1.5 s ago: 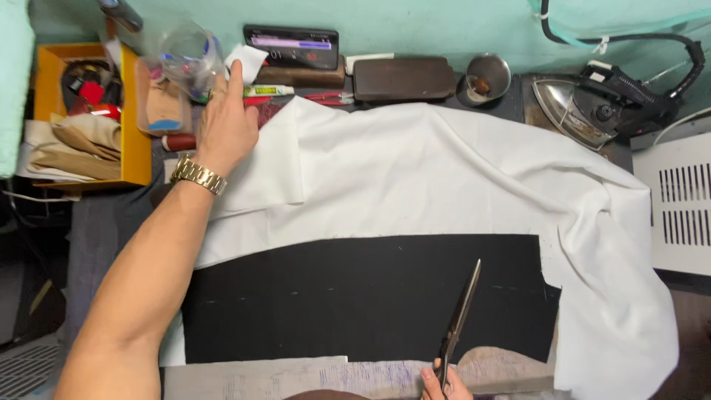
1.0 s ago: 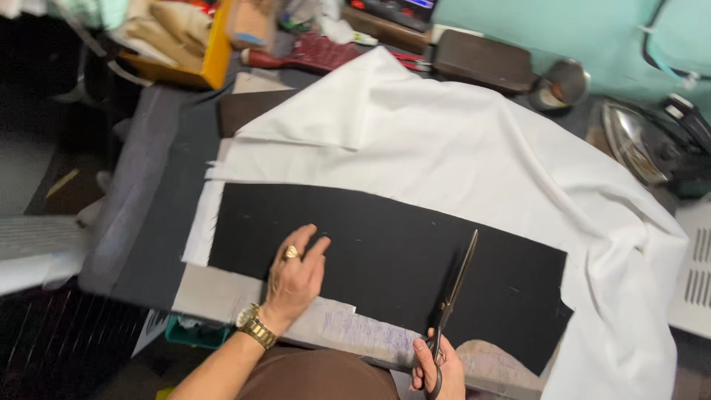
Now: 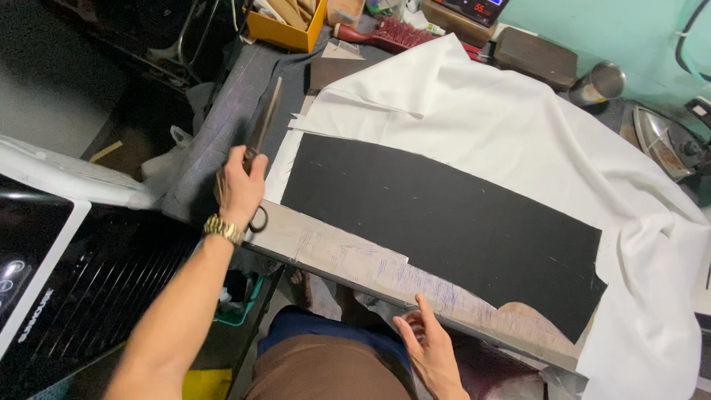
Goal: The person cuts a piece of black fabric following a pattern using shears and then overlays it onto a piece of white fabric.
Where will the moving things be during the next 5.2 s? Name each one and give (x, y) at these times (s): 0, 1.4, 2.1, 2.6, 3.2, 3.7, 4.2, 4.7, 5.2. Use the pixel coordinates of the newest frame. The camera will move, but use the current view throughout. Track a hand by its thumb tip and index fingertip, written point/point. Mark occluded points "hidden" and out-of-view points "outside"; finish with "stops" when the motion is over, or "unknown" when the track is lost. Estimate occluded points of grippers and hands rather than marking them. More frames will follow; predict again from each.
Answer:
large tailor's shears: (253, 153) (248, 144) (248, 144) (248, 144) (252, 134) (228, 181) (281, 271) (254, 251) (251, 245)
left hand: (262, 157)/(257, 163) (81, 295)/outside (276, 253)/(288, 242) (333, 224)/(341, 217) (256, 144)/(241, 138) (234, 191)/(242, 193) (258, 180)/(266, 161) (260, 185)/(269, 164) (260, 187)/(268, 166)
right hand: (398, 323)/(411, 297) (343, 296)/(351, 271) (369, 321)/(381, 305) (510, 333)/(519, 329) (372, 253)/(374, 242) (240, 246)/(243, 226) (270, 305)/(269, 310) (228, 279)/(226, 284) (218, 267)/(222, 278)

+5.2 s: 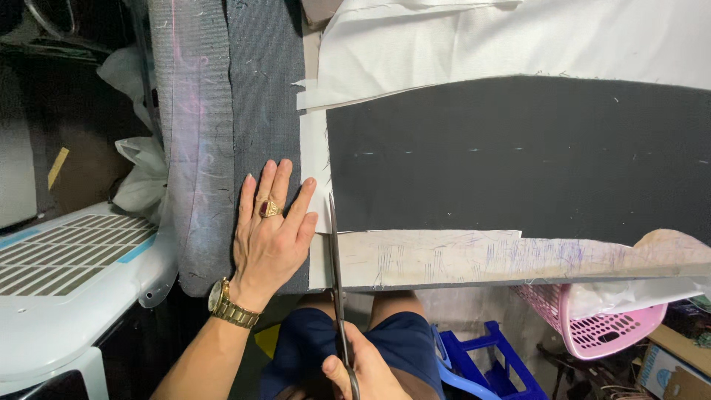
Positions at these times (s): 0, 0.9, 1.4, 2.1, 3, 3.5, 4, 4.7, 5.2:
large tailor's shears: (338, 291) (342, 282) (341, 265) (337, 244) (437, 335) (606, 283) outside outside outside
long black fabric panel: (522, 158) (522, 158) (522, 158) (522, 158) (522, 158) (522, 158) (522, 158) (566, 166) (600, 163)
narrow white fabric strip: (311, 161) (311, 161) (311, 161) (311, 161) (283, 204) (272, 283) hidden hidden hidden
left hand: (311, 211)/(313, 180) (310, 211)/(311, 178) (320, 214)/(322, 189) (319, 214)/(322, 190) (271, 247)/(275, 239) (275, 281)/(271, 280) (263, 299)/(265, 297) outside/(700, 218) outside/(706, 222)
right hand: (329, 362)/(318, 334) (341, 349)/(328, 338) (339, 332)/(329, 329) (333, 316)/(322, 300) (451, 395)/(436, 367) unknown

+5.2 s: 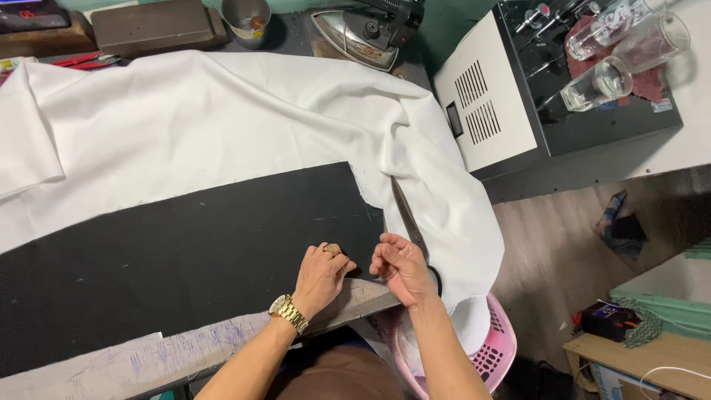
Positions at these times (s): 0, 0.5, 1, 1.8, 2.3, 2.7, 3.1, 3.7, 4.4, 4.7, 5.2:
long black fabric panel: (178, 261) (170, 262) (177, 261) (110, 278) (110, 278) (110, 278) (113, 281) (14, 292) outside outside outside
cut white fabric panel: outside outside outside outside outside outside (330, 237) (252, 254) (133, 310) (118, 316) (187, 293)
left hand: (356, 262)/(344, 267) (355, 266)/(343, 268) (290, 248)/(298, 256) (283, 310)/(284, 330) (310, 369)/(298, 382) (288, 324)/(289, 316) (230, 260)/(224, 266) (47, 292)/(17, 293) outside outside outside
right hand: (381, 247)/(380, 239) (391, 268)/(370, 258) (396, 299)/(368, 293) (300, 306)/(312, 306) (344, 294)/(323, 319) (342, 306)/(326, 316) (367, 231)/(378, 225) (304, 234)/(320, 211) (6, 313)/(62, 272) outside outside/(20, 345)

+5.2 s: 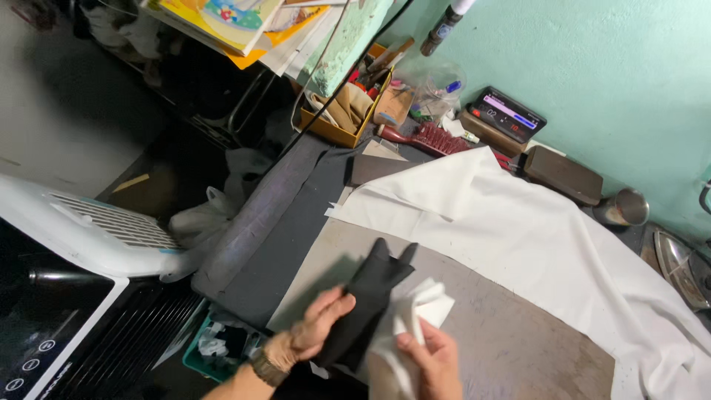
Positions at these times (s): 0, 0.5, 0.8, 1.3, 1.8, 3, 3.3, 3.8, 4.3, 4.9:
large tailor's shears: outside outside outside outside outside (632, 290) (511, 208) (526, 213) stops
long black fabric panel: (367, 300) (369, 301) (318, 303) outside hidden hidden hidden hidden hidden hidden
cut white fabric panel: (409, 328) (389, 340) (345, 346) outside hidden hidden hidden hidden hidden hidden
large white fabric sheet: (539, 244) (539, 244) (539, 244) (539, 244) (539, 244) (518, 274) (462, 331) (454, 296) (495, 276) (468, 306)
left hand: (349, 296)/(367, 296) (382, 343)/(377, 347) (340, 356)/(329, 324) outside (220, 214)/(228, 203) (299, 236)/(289, 232) (252, 290)/(248, 295) unknown
right hand: (400, 337)/(396, 315) (419, 320)/(386, 309) (357, 316)/(346, 318) (397, 300)/(405, 290) (480, 363)/(486, 359) (619, 293)/(629, 293) (517, 219)/(527, 215) (639, 395)/(593, 376) outside outside

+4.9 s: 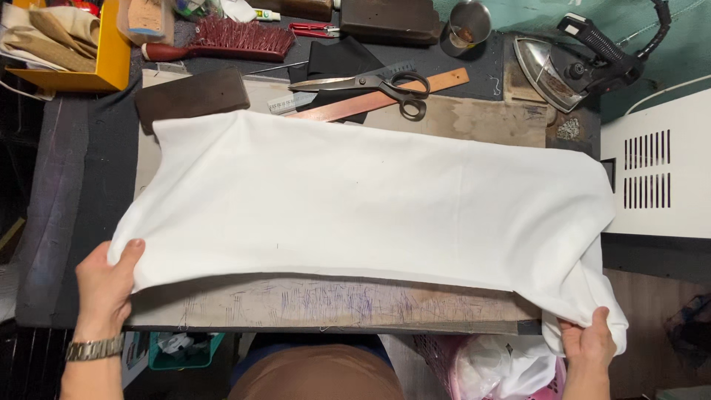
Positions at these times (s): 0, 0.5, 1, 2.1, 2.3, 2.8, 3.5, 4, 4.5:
large tailor's shears: (370, 82) (370, 82) (370, 82) (370, 82) (370, 82) (363, 81) (476, 146) (478, 128) (485, 128)
large white fabric sheet: (367, 206) (365, 240) (372, 239) (340, 223) (341, 229) (375, 228) stops
T-shaped black fabric piece: (339, 64) (339, 64) (339, 64) (339, 64) (339, 64) (339, 64) (341, 67) outside (94, 140)
left hand: (141, 243)/(133, 238) (131, 283)/(113, 283) (206, 182)/(213, 169) (210, 240)/(191, 215) (147, 247)/(124, 224) (302, 138)/(293, 118) (315, 31)/(314, 39) outside unknown
right hand: (602, 305)/(596, 311) (548, 341)/(536, 349) (508, 206)/(515, 197) (428, 229)/(441, 209) (468, 205)/(485, 193) (384, 102)/(384, 89) (489, 160)/(492, 151) (454, 124)/(457, 119) (249, 260)/(178, 177)

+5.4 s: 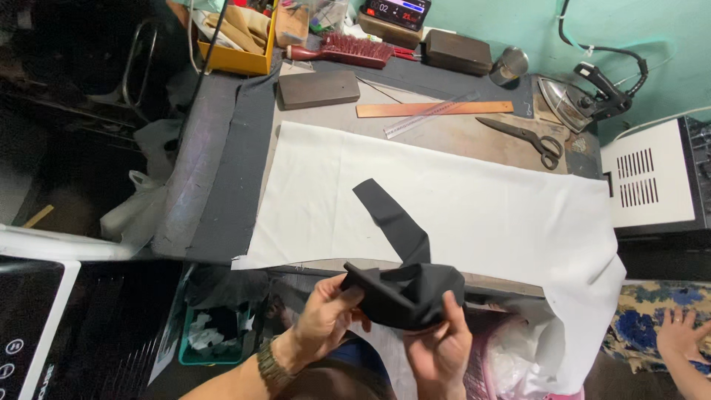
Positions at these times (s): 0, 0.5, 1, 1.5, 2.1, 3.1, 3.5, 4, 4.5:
T-shaped black fabric piece: (409, 283) (396, 194) (396, 201) (383, 225) (384, 227) (378, 229) stops
left hand: (364, 298)/(370, 297) (271, 152)/(279, 151) (297, 198)/(282, 200) (294, 218)/(268, 223) (293, 222)/(280, 237) (278, 215)/(265, 227) (279, 213)/(269, 226) (277, 208)/(270, 220) (304, 219)/(302, 209)
right hand: (448, 292)/(443, 275) (537, 202)/(534, 197) (527, 230)/(544, 241) (528, 243)/(544, 244) (529, 250)/(547, 251) (538, 247)/(556, 243) stops

